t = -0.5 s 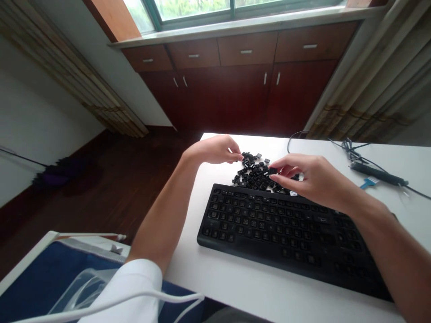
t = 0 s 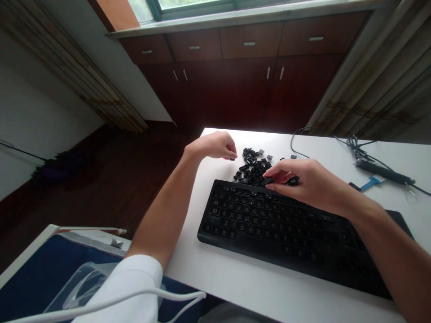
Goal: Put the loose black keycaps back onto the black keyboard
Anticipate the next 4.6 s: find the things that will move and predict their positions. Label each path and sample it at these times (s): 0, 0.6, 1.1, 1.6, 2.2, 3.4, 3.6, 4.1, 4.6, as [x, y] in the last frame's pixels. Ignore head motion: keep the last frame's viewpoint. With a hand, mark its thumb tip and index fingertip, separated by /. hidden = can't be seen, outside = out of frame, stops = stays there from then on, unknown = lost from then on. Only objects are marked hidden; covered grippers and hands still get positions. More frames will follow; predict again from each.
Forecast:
small black keycap: [269, 180] [282, 167] [290, 165] [293, 166] [293, 166] [292, 164] stops
small black keycap: [232, 159] [235, 162] [235, 162] [235, 163] [238, 163] [220, 158] stops
left hand: [237, 159]/[234, 158] [241, 160]/[235, 161] [233, 168]/[238, 162] [235, 168]/[235, 161] [237, 170]/[238, 163] [219, 162]/[220, 157] [217, 162]/[219, 156] [246, 152]/[250, 148] [269, 159]/[274, 156]
right hand: [272, 187]/[266, 179] [284, 172]/[280, 168] [292, 169]/[288, 165] [294, 165]/[292, 164] [293, 166]/[291, 164] [291, 165]/[290, 164] [291, 165]/[289, 164] [293, 164]/[291, 161] [296, 165]/[294, 162]

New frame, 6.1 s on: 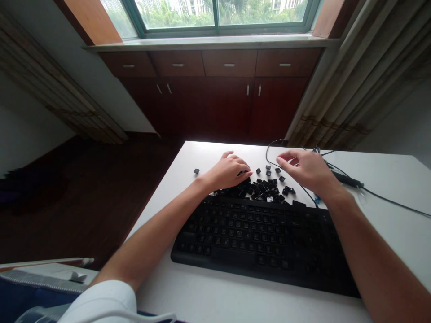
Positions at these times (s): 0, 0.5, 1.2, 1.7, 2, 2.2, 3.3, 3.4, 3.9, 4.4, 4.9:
small black keycap: [242, 172] [238, 167] [243, 174] [231, 185] [214, 201] [210, 206] [211, 206] [211, 206] [212, 206] [214, 199] [212, 201]
left hand: [252, 174]/[251, 175] [253, 170]/[261, 167] [239, 177]/[238, 170] [223, 184]/[225, 174] [200, 198]/[202, 186] [201, 208]/[204, 194] [202, 209]/[205, 194] [201, 209]/[205, 194] [207, 208]/[204, 196] [207, 203]/[203, 193] [205, 202]/[204, 191]
right hand: [278, 160]/[278, 161] [263, 170]/[260, 159] [247, 180]/[239, 173] [236, 192]/[230, 185] [221, 206]/[218, 202] [217, 209]/[213, 207] [218, 210]/[211, 208] [218, 210]/[211, 210] [217, 208]/[211, 191] [219, 206]/[214, 195] [220, 208]/[210, 207]

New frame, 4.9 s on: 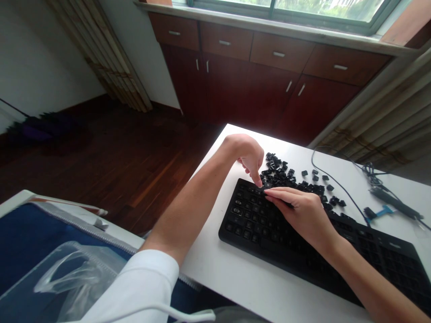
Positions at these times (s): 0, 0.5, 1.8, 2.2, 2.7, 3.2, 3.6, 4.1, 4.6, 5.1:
small black keycap: [263, 189] [264, 193] [269, 196] hidden hidden hidden hidden hidden hidden hidden
small black keycap: hidden hidden hidden hidden hidden [278, 168] [305, 157] [298, 159] [297, 163] [297, 165]
left hand: [257, 188]/[250, 176] [258, 193]/[253, 180] [272, 194]/[248, 182] [266, 173]/[262, 166] [267, 176]/[264, 170] [264, 173]/[261, 169] [265, 172]/[264, 168] [262, 170]/[265, 169] [262, 175]/[264, 170] [259, 172]/[267, 171]
right hand: [273, 198]/[263, 194] [275, 202]/[264, 196] [318, 212]/[309, 207] [317, 195]/[308, 191] [290, 174]/[284, 169] [276, 168]/[279, 169] [301, 159]/[302, 157] [298, 160]/[293, 159] [296, 163]/[293, 166] [302, 167]/[295, 154]

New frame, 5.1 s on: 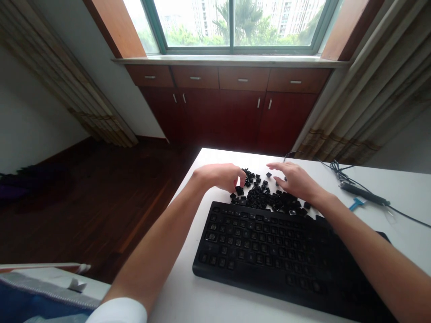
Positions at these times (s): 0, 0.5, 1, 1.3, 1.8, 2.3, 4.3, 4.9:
right hand: [274, 177]/[266, 166] [269, 178]/[263, 171] [265, 177]/[264, 176] [267, 178]/[265, 172] [275, 183]/[271, 180] [277, 186]/[272, 181] [292, 264]/[285, 259] [294, 262]/[286, 252]

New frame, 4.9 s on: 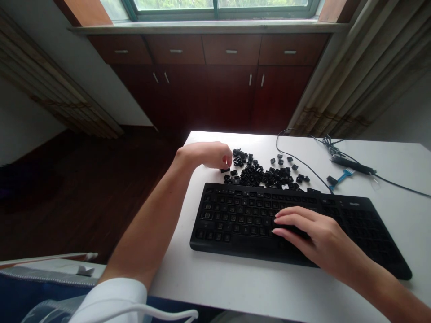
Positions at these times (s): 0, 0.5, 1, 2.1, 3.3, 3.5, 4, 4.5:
wide black keycap: [225, 170] [223, 171] [230, 169] [251, 176] [276, 160] [277, 159] [279, 158] [263, 181]
left hand: [226, 167]/[229, 168] [226, 168]/[229, 168] [233, 166]/[234, 167] [246, 186]/[257, 172] [230, 161]/[235, 155] [232, 162]/[238, 154] [240, 162]/[245, 157] [232, 168]/[237, 165]
right hand: [285, 230]/[278, 222] [258, 189]/[256, 187] [257, 194]/[255, 191] [256, 181]/[252, 172] [276, 165]/[273, 158] [280, 163]/[278, 157] [282, 162]/[279, 155] [262, 186]/[256, 178]

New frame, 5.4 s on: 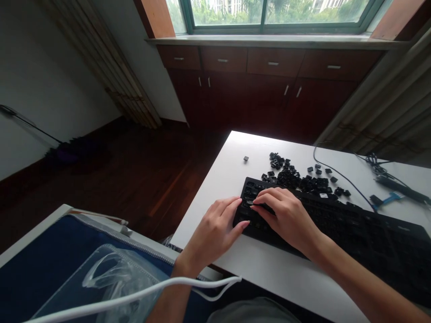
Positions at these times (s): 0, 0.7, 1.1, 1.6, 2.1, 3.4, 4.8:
wide black keycap: [251, 204] [246, 204] [248, 205] [250, 203] [250, 202] [251, 194] [250, 195]
left hand: [246, 224]/[247, 201] [245, 224]/[247, 200] [243, 224]/[250, 204] [245, 223]/[256, 206] [243, 212]/[254, 205] [244, 201]/[257, 201] [241, 201]/[255, 201]
right hand: [258, 206]/[255, 205] [255, 210]/[250, 211] [263, 220]/[252, 211] [309, 262]/[301, 250] [312, 267]/[305, 256] stops

